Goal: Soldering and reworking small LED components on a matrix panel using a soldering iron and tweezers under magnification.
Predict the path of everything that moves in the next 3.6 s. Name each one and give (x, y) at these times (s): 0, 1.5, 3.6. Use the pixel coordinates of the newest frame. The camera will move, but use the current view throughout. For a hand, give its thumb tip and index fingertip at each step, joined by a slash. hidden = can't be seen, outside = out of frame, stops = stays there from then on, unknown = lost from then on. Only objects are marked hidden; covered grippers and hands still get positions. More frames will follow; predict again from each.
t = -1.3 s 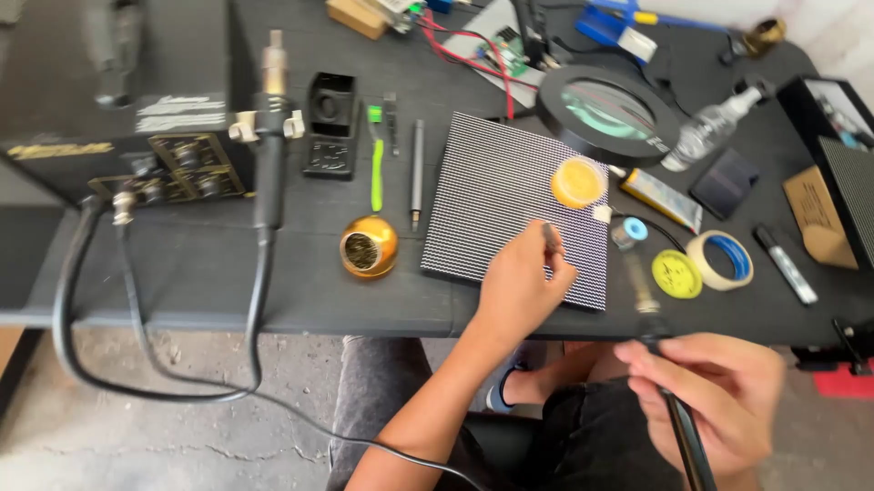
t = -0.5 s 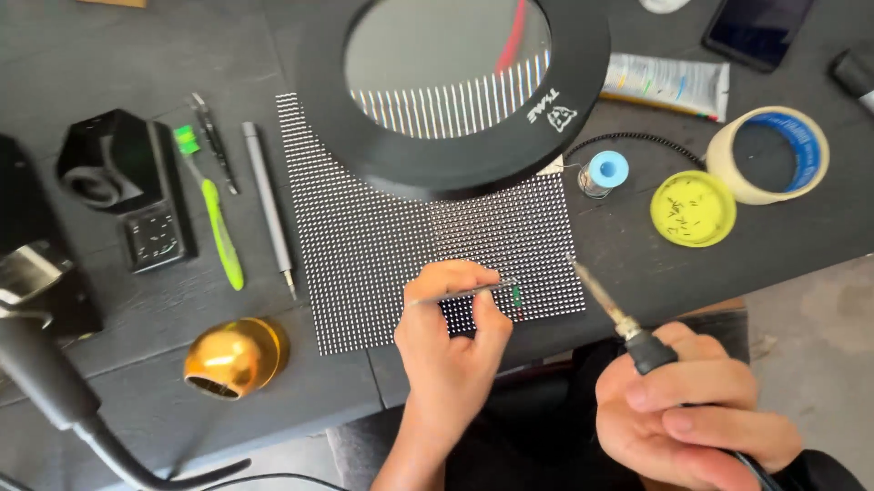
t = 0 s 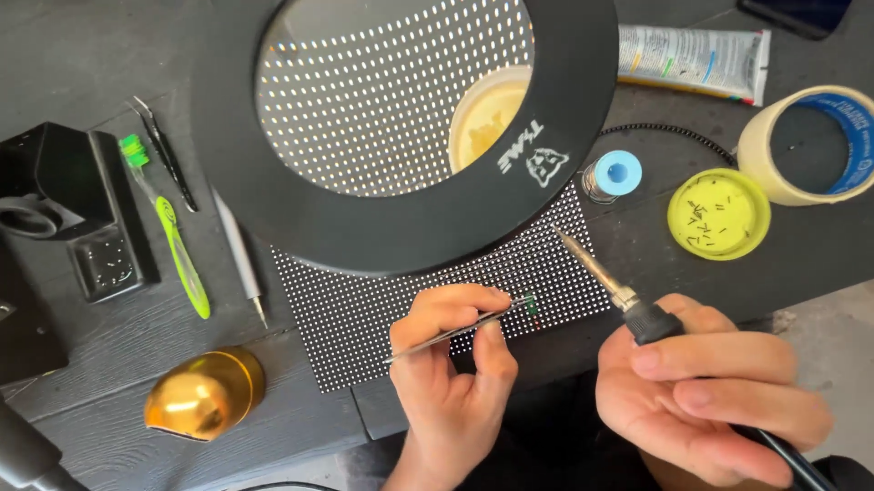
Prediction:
black-handled soldering iron: (653, 325) (634, 357) (619, 350)
silver curved tweezers: (462, 329) (467, 362) hidden
left hand: (486, 322)/(464, 322) (507, 313)/(495, 311) unknown
right hand: (770, 482)/(707, 395) (624, 380)/(609, 380) (613, 374)/(592, 374)

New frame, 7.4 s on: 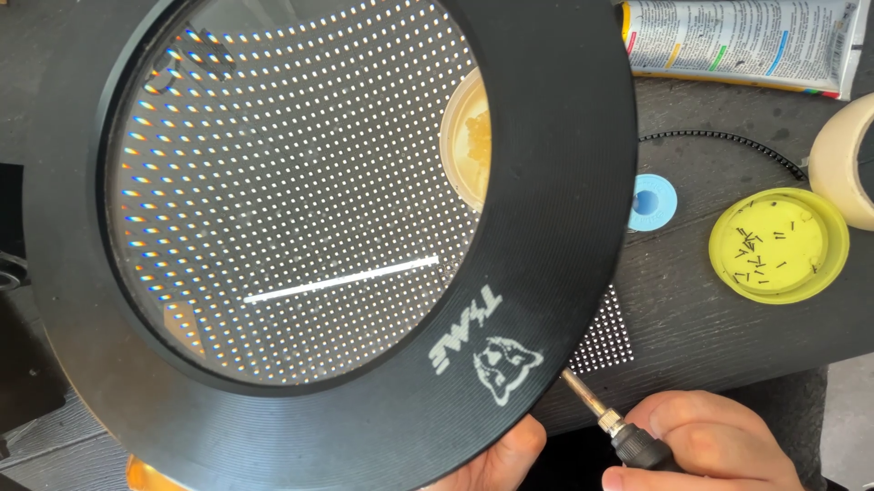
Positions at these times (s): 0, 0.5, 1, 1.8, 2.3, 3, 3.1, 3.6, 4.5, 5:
black-handled soldering iron: (639, 447) (638, 448) (660, 450) (658, 347) (629, 376) (646, 375) (646, 373) (639, 372) (639, 373) (646, 371)
right hand: (639, 484)/(603, 471) (634, 487)/(602, 475) (646, 487)/(628, 481) (525, 439)/(550, 417) (531, 455)/(528, 442) (555, 467)/(543, 440) (556, 470)/(543, 439) (560, 470)/(542, 440) (552, 471)/(545, 439) (555, 467)/(549, 439)

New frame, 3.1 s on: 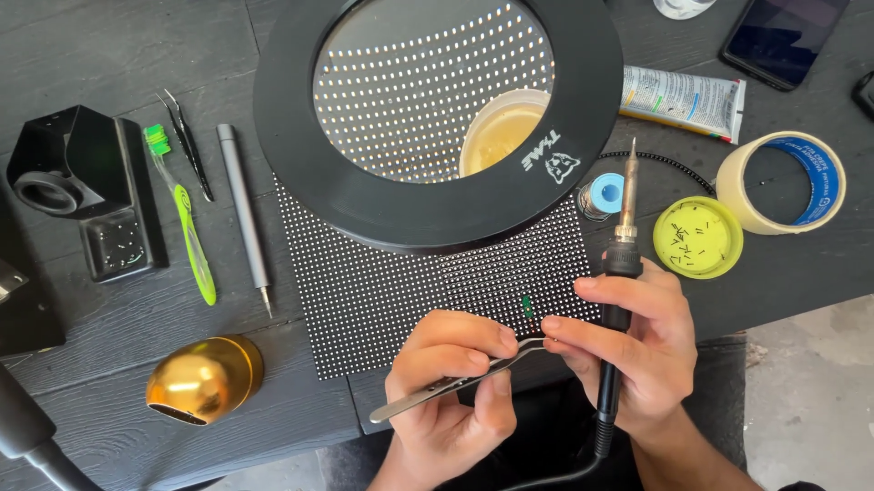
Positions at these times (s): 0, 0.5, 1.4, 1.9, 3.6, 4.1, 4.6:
black-handled soldering iron: (621, 266) (616, 268) (616, 271) (620, 271) (620, 355) (610, 386) (602, 375)
right hand: (560, 343)/(551, 322) (562, 343)/(549, 327) (556, 347)/(551, 328) (557, 348)/(553, 330) (616, 341)/(600, 379) (596, 390)/(604, 404) (610, 386)/(597, 396)

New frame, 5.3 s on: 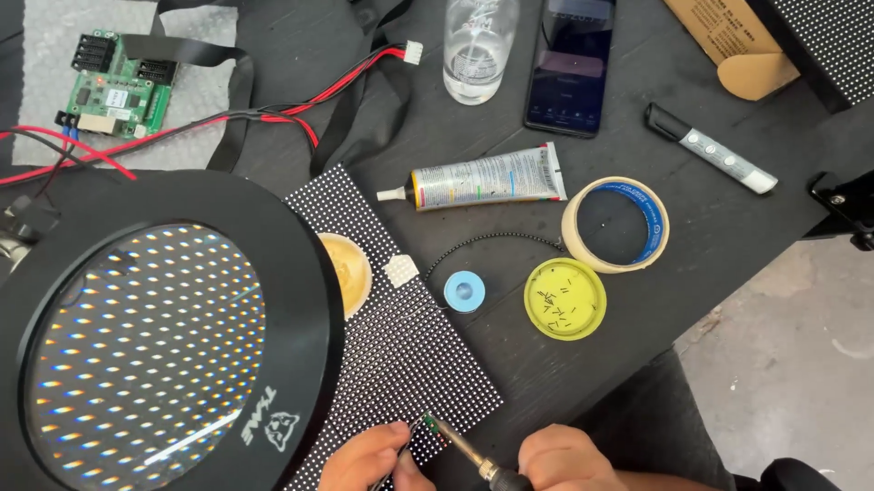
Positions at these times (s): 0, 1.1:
silver curved tweezers: (392, 464) outside
left hand: (405, 464)/(390, 452) (383, 455)/(383, 457)
right hand: (532, 483)/outside outside

